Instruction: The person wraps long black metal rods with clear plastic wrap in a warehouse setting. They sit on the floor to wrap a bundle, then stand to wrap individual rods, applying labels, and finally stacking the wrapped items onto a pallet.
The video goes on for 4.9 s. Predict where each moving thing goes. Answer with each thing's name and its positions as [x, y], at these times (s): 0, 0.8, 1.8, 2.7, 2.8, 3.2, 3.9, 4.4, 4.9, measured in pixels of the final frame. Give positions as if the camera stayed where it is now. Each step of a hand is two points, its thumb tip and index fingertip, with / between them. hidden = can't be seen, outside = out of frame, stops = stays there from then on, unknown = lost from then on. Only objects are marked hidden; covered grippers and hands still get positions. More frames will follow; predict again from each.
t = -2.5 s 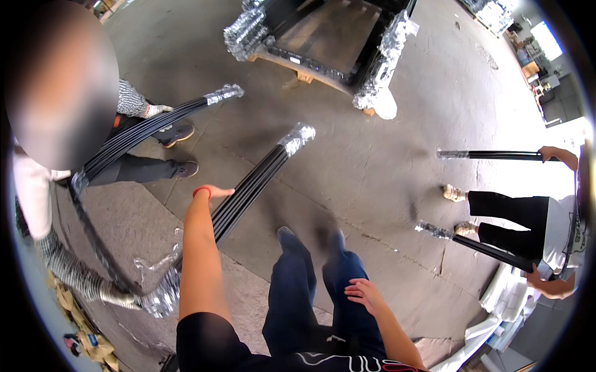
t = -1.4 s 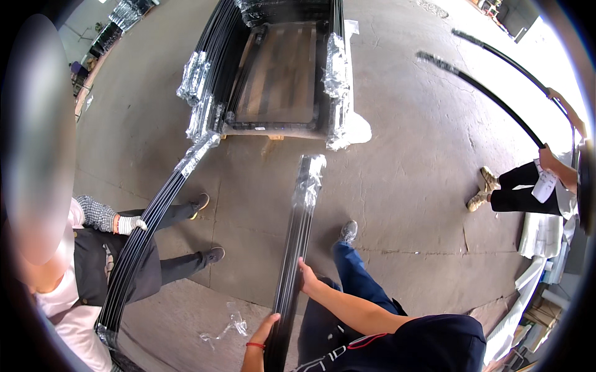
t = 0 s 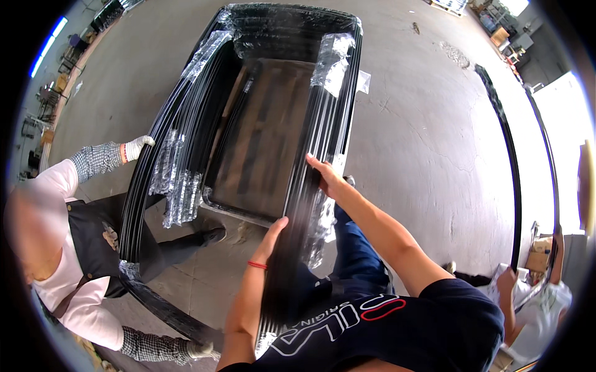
U-shaped bundle of black rods with wrapped ends: [303, 195] [309, 132] [302, 148] [305, 172] [301, 170] [305, 170] [302, 162] [302, 162] hidden
U-shaped bundle of black rods with wrapped ends: [551, 167] [551, 167] [551, 167] [551, 167] [551, 167] [551, 167] [551, 167] [551, 167] [274, 358]
left hand: [285, 218]/[299, 224] [304, 150]/[305, 156] [312, 142]/[312, 145] [268, 247]/[263, 252] [277, 245]/[276, 253] [284, 239]/[283, 244] [293, 232]/[293, 234] [315, 245]/[311, 240] [295, 332]/[263, 339]
right hand: [308, 157]/[310, 162] [311, 130]/[314, 127] [312, 137]/[303, 138] [312, 149]/[306, 152] [312, 150]/[306, 153] [315, 151]/[309, 153] [300, 144]/[289, 144] [345, 199]/[328, 195] [395, 254]/[378, 253]

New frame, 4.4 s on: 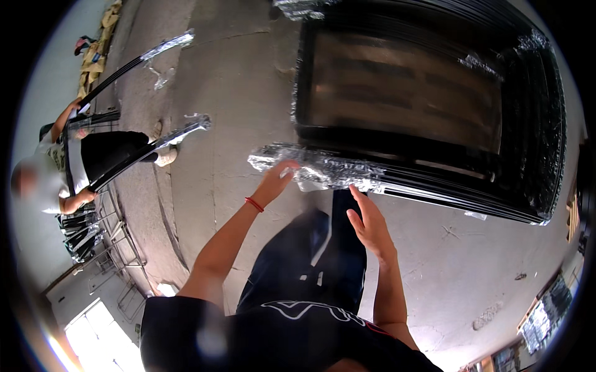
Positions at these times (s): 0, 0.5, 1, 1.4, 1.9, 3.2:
U-shaped bundle of black rods with wrapped ends: [138, 156] [158, 137] [265, 103] [389, 157] [456, 166] [439, 152]
left hand: [290, 172]/[295, 165] [182, 167]/[162, 136] [249, 132]/[239, 114] [398, 185]/[399, 157] [452, 182]/[450, 158] [430, 155]/[436, 144]
right hand: [350, 211]/[354, 188] [284, 276]/[283, 256] [325, 274]/[332, 250] [469, 185]/[454, 177] [497, 167]/[494, 162] [460, 160]/[462, 153]

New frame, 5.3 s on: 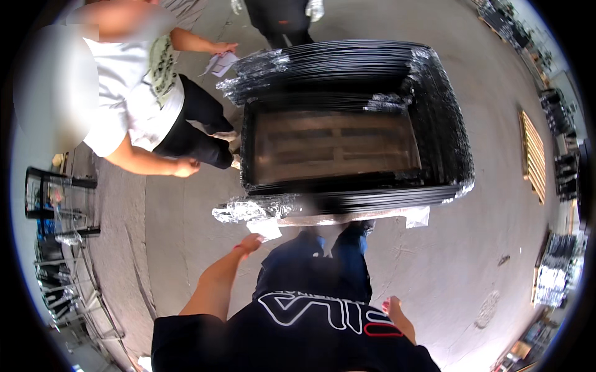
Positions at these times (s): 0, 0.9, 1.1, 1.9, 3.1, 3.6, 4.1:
left hand: [263, 240]/[264, 241] [273, 256]/[276, 257] [269, 266]/[272, 265] [357, 179]/[358, 178] [309, 206]/[310, 203] [316, 235]/[317, 231] [275, 278]/[275, 270]
right hand: [388, 296]/[386, 297] [380, 245]/[379, 247] [406, 266]/[405, 269] [343, 207]/[339, 210] [380, 208]/[377, 208] [377, 185]/[371, 186] [326, 233]/[320, 236]

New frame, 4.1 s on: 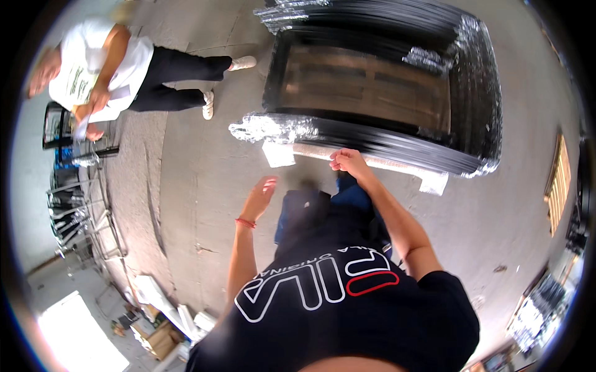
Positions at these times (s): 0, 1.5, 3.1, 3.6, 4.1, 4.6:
left hand: [274, 188]/[276, 181] [173, 195]/[175, 188] unknown
right hand: [336, 156]/[330, 158] [194, 144]/[191, 148] [52, 232]/[48, 235] [74, 229]/[73, 230] [113, 209]/[114, 209] [102, 219]/[103, 219]

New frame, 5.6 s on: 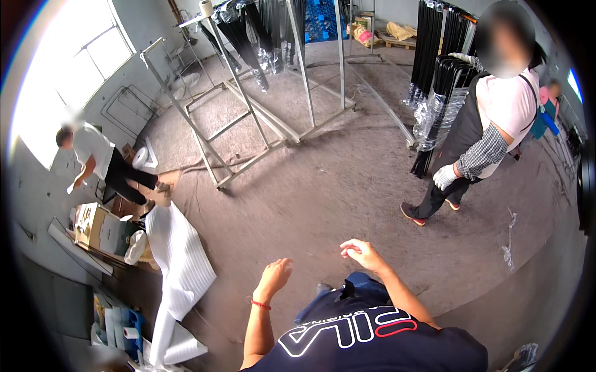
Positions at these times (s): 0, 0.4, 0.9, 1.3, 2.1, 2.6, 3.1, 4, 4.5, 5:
thick bundle of black rods with plastic-wrapped bend: [237, 35] [237, 35] [237, 35] [237, 35] [237, 35] [237, 35] [237, 35] [224, 22] stops
left hand: [291, 271]/[290, 264] [269, 235]/[270, 229] [248, 179]/[250, 175] [253, 135]/[256, 132] [229, 74]/[224, 65] [222, 54]/[219, 55] [222, 58]/[219, 59] [223, 62]/[219, 64] [225, 70]/[225, 73] [230, 15]/[229, 9]
right hand: [348, 251]/[342, 248] [343, 188]/[339, 187] [279, 133]/[275, 134] [274, 113]/[271, 115] [275, 97]/[274, 99] [309, 65]/[308, 66] [256, 22]/[254, 18] [227, 8]/[227, 7] stops

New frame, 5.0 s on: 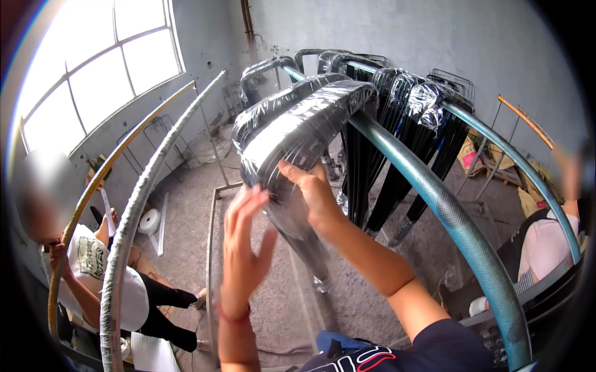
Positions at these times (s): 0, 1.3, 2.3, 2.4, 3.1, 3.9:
thick bundle of black rods with plastic-wrapped bend: [279, 153] [297, 142] [308, 129] [319, 128] [307, 131] [304, 130]
left hand: [268, 230]/[267, 199] [296, 143]/[293, 127] stops
right hand: [281, 162]/[282, 152] [278, 173]/[291, 150] [274, 180]/[286, 162] [277, 178]/[289, 160] stops

